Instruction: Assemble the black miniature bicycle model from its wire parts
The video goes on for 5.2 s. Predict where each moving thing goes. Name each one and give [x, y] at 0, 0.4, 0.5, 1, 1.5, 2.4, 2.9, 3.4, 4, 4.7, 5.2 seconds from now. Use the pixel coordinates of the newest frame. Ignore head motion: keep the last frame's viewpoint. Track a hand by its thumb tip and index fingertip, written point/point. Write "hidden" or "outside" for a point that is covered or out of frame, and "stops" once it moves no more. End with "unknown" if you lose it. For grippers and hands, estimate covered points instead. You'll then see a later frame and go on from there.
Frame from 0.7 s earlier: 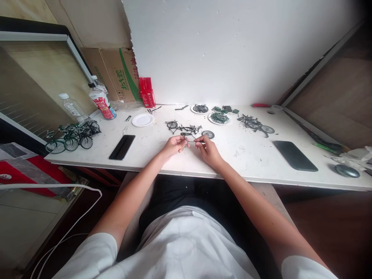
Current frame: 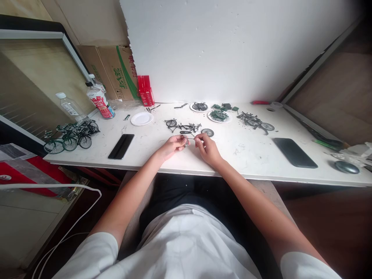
right hand: [197, 139]/[195, 142] [197, 139]/[195, 141] [197, 139]/[195, 142] [196, 140]/[195, 142] [195, 140]/[197, 143] [195, 139]/[200, 144] [196, 140]/[199, 145] [195, 141]/[200, 146] stops

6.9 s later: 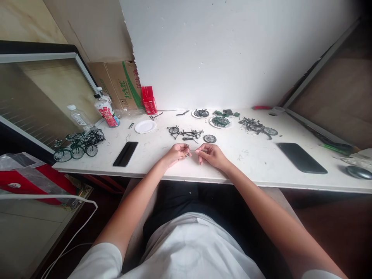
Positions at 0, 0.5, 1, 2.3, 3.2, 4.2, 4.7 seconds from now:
right hand: [196, 152]/[198, 154] [196, 151]/[199, 157] [195, 150]/[196, 153] [198, 148]/[202, 156] [194, 149]/[198, 159] [192, 149]/[193, 159] [193, 157]/[192, 159]

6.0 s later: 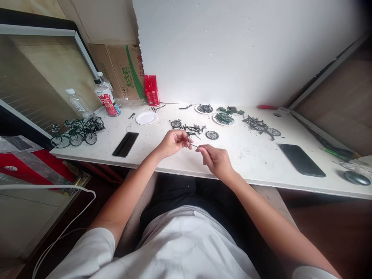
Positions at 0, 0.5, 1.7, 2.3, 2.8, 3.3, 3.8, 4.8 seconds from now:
small black bicycle part: [189, 143] [189, 141] [189, 143] [186, 144] [188, 144] [187, 143] [189, 145] [181, 137]
left hand: [194, 143]/[186, 143] [193, 143]/[186, 142] [192, 143]/[186, 143] [191, 146]/[184, 146] [192, 147]/[185, 146] [192, 146]/[185, 146] [193, 147]/[188, 146] [184, 137]/[186, 136]

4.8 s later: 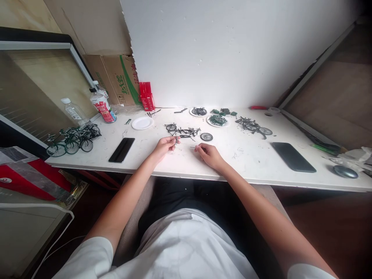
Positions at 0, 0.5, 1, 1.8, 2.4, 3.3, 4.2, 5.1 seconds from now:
small thin screwdriver: [195, 147] [193, 149] [193, 149] [195, 149] [193, 145] [189, 150] [188, 150] [191, 149]
small black bicycle part: [176, 140] [175, 140] [174, 141] [176, 143] [177, 143] [181, 147] [183, 148] [183, 143]
left hand: [178, 140]/[180, 139] [177, 140]/[179, 138] [177, 139]/[179, 139] [179, 140]/[180, 139] [182, 142]/[182, 140] [185, 150]/[185, 150] [186, 150]/[186, 151] [188, 146]/[188, 147]

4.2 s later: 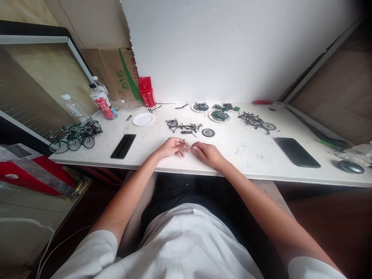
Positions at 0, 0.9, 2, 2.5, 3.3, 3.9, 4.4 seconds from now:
small thin screwdriver: [189, 146] [193, 145] [190, 143] [197, 137] stops
small black bicycle part: [184, 144] [185, 139] [185, 136] [186, 135] [190, 137] stops
left hand: [188, 146]/[188, 147] [190, 142]/[189, 143] [187, 140]/[190, 140] [189, 137]/[194, 135] [193, 142]/[201, 139] stops
right hand: [195, 148]/[193, 150] [196, 144]/[194, 151] [193, 142]/[191, 152] [202, 134]/[198, 144] stops

